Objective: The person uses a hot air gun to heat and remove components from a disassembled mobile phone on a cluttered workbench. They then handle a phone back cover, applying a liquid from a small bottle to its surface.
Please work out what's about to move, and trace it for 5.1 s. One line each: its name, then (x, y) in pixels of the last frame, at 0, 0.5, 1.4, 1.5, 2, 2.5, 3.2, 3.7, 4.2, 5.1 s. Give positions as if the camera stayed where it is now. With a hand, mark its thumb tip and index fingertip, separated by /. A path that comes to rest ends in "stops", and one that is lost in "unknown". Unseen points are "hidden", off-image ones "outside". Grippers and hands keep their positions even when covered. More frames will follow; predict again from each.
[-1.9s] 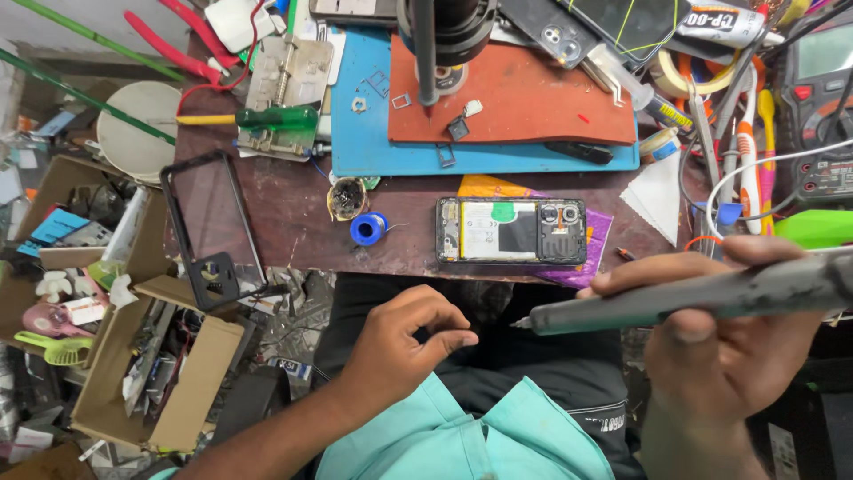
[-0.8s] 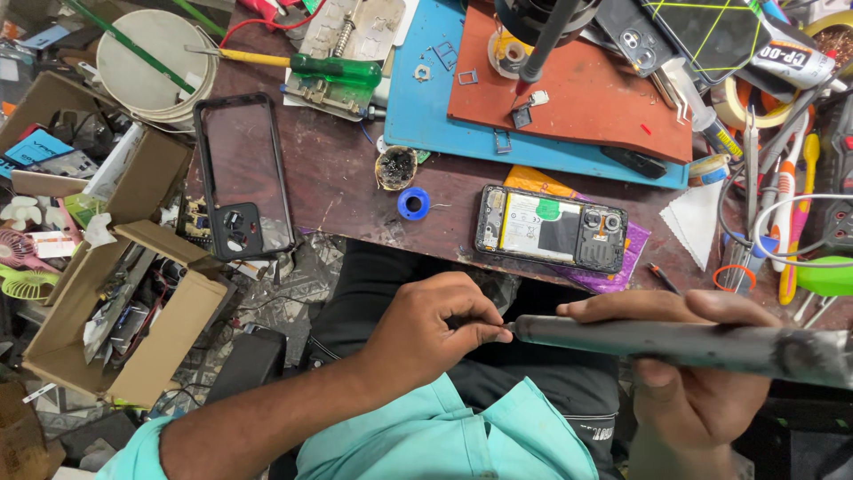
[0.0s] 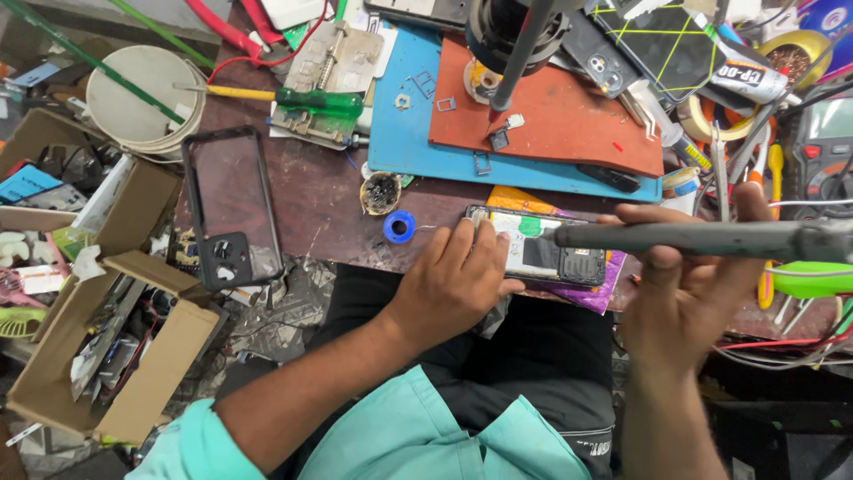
grey electric screwdriver: (706, 239) (627, 204) (624, 235) (620, 232) (621, 213) (614, 233) (602, 250) (601, 249) (615, 244) (609, 193)
left hand: (517, 286)/(498, 232) (500, 258)/(478, 231) (483, 241)/(479, 230) (485, 239)/(474, 218) (480, 240)/(479, 225) (483, 238)/(477, 232) (481, 242)/(477, 231) (481, 239)/(476, 231) (482, 235)/(476, 231) (488, 240)/(475, 226)
right hand: (659, 249)/(736, 199) (581, 220)/(656, 170) (581, 247)/(631, 202) (578, 244)/(629, 201) (590, 229)/(645, 184) (579, 250)/(635, 204) (547, 257)/(610, 225) (545, 254)/(606, 226) (558, 246)/(621, 218) (559, 201)/(625, 161)

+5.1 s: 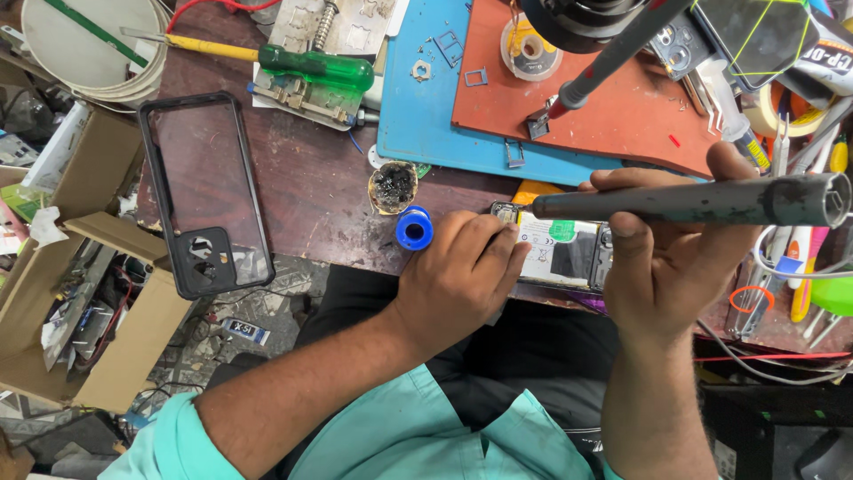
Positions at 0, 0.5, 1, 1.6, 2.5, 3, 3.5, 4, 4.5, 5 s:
grey electric screwdriver: (690, 204) (685, 205) (678, 205) (645, 188) (641, 165) (738, 268) (748, 280) (736, 273) (738, 279) (741, 283)
left hand: (524, 246)/(510, 230) (523, 249)/(511, 230) (524, 248)/(510, 229) (524, 248)/(511, 231) (526, 251)/(511, 233) (469, 212)/(474, 195) (412, 35)/(412, 35) (410, 40)/(412, 35) (417, 58)/(402, 22) (442, 41)/(441, 41)
right hand: (621, 208)/(716, 165) (618, 209)/(712, 166) (611, 207)/(700, 166) (579, 200)/(632, 157) (576, 190)/(614, 162) (739, 287)/(805, 264) (754, 302)/(817, 275) (740, 298)/(799, 263) (739, 305)/(798, 264) (728, 306)/(794, 265)

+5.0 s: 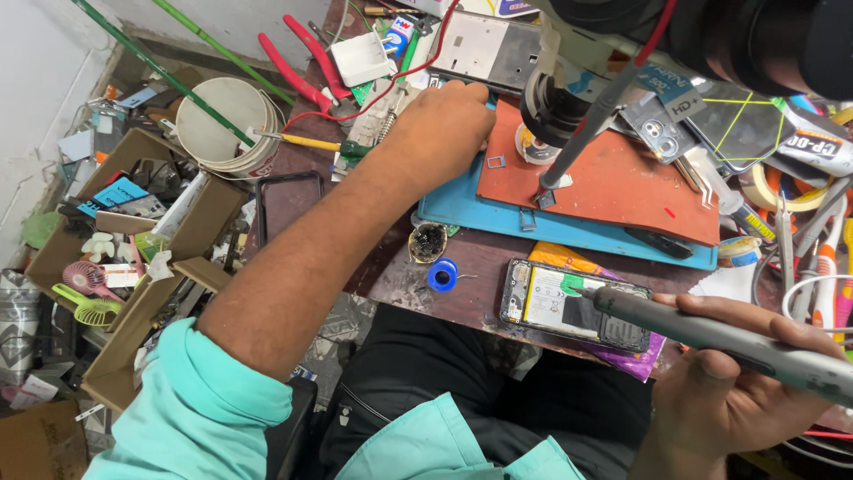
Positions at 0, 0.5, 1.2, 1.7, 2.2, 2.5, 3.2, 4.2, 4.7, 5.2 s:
grey electric screwdriver: (729, 341) (736, 340) (747, 371) (755, 438) (733, 445) (726, 429) (683, 329) (690, 321) (689, 316) (697, 312)
opened phone with exposed battery: (576, 307) (576, 307) (576, 307) (576, 307) (576, 307) (576, 307) (572, 304) (600, 297) stops
left hand: (475, 134)/(475, 133) (481, 126)/(477, 116) (513, 307)/(518, 311) (538, 368)/(531, 352) (527, 363)/(518, 355) (526, 358)/(521, 346) (497, 342)/(499, 321) (522, 329)/(531, 309) (526, 328)/(527, 310) (529, 327)/(524, 316)
right hand: (713, 360)/(781, 329) (720, 357)/(790, 328) (773, 390)/(807, 360) outside/(847, 434) outside/(841, 435) (697, 442)/(749, 413) (627, 331)/(686, 298) (624, 320)/(683, 284) (629, 319)/(688, 280) (659, 320)/(725, 283)

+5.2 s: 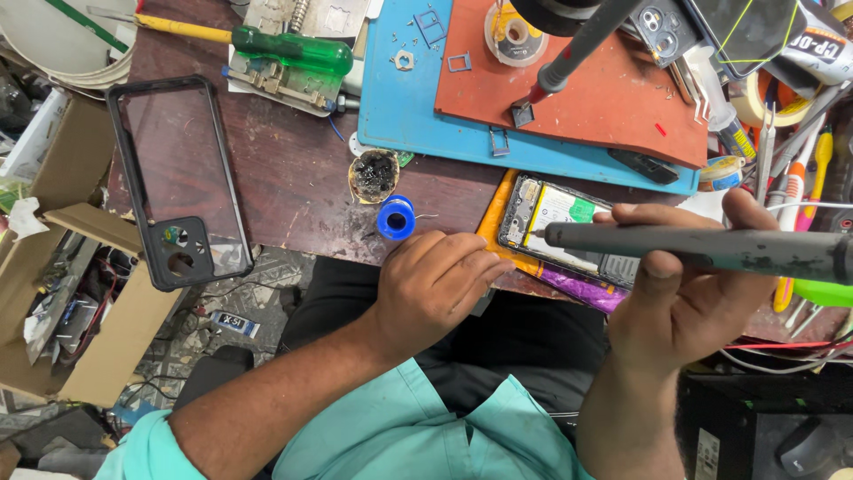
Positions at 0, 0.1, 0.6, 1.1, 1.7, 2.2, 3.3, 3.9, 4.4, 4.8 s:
grey electric screwdriver: (700, 248) (702, 242) (692, 235) (669, 226) (649, 203) (692, 237) (696, 256) (706, 238) (683, 230) (679, 230)
left hand: (501, 269)/(497, 258) (505, 268)/(493, 260) (503, 265)/(495, 257) (495, 267)/(498, 256) (509, 266)/(495, 253) (507, 268)/(493, 260) (499, 260)/(483, 245) (505, 257)/(493, 234) (505, 254)/(499, 231) (506, 253)/(500, 230)
right hand: (660, 259)/(730, 212) (662, 255)/(731, 208) (637, 244)/(702, 198) (603, 224)/(645, 198) (580, 213)/(616, 188) (626, 236)/(680, 201) (686, 277)/(697, 212) (666, 259)/(707, 201) (631, 244)/(673, 198) (624, 244)/(668, 201)

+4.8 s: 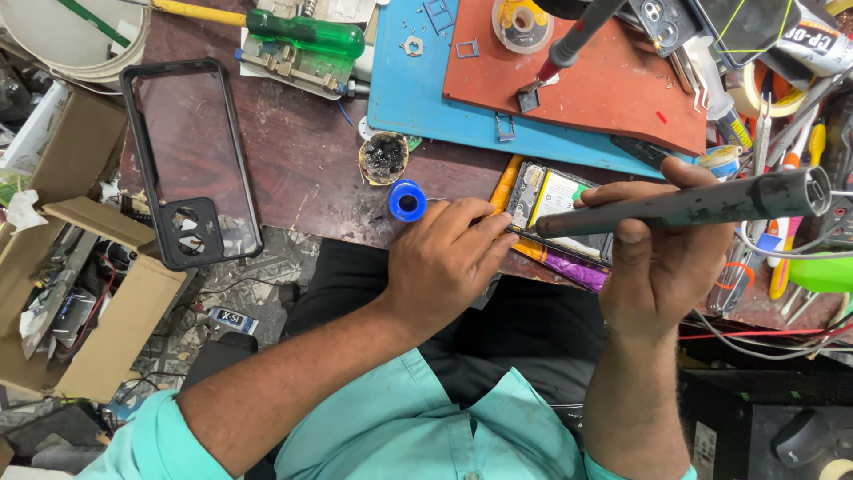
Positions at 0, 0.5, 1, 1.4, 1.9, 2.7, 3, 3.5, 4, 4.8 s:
grey electric screwdriver: (682, 208) (666, 234) (658, 229) (683, 226) (727, 225) (779, 251) (768, 350) (678, 403) (622, 391) (728, 216)
left hand: (511, 239)/(506, 216) (516, 240)/(504, 220) (517, 237)/(505, 220) (528, 256)/(514, 238) outside (434, 215)/(444, 205) (526, 363)/(507, 344) (521, 370)/(512, 354) (507, 352)/(504, 349) (527, 296)/(530, 218)
right hand: (629, 222)/(671, 182) (604, 232)/(648, 204) (598, 232)/(639, 205) (629, 233)/(685, 203) (706, 232)/(762, 211) (798, 286)/(842, 242) (834, 346)/(738, 289) (735, 400)/(678, 367) (696, 407)/(677, 384) (669, 219)/(764, 177)

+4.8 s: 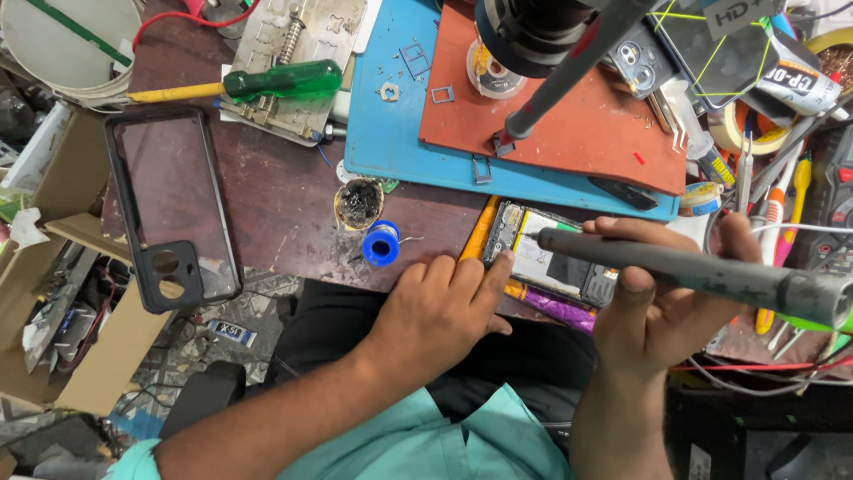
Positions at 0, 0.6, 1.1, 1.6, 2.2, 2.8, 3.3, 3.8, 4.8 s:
grey electric screwdriver: (693, 269) (671, 262) (633, 192) (611, 198) (735, 223) (798, 331) (829, 324) (822, 326) outside
left hand: (504, 332)/(507, 256) (501, 333)/(506, 253) (498, 329)/(502, 250) (496, 329)/(502, 252) (480, 299)/(479, 264) outside outside (455, 308)/(444, 300) (573, 389)/(571, 362)
right hand: (635, 271)/(730, 230) (614, 260)/(696, 225) (575, 205)/(609, 180) (555, 217)/(584, 193) (668, 212)/(703, 192) (780, 347)/(797, 292) (813, 338)/(821, 284) outside/(829, 295) outside

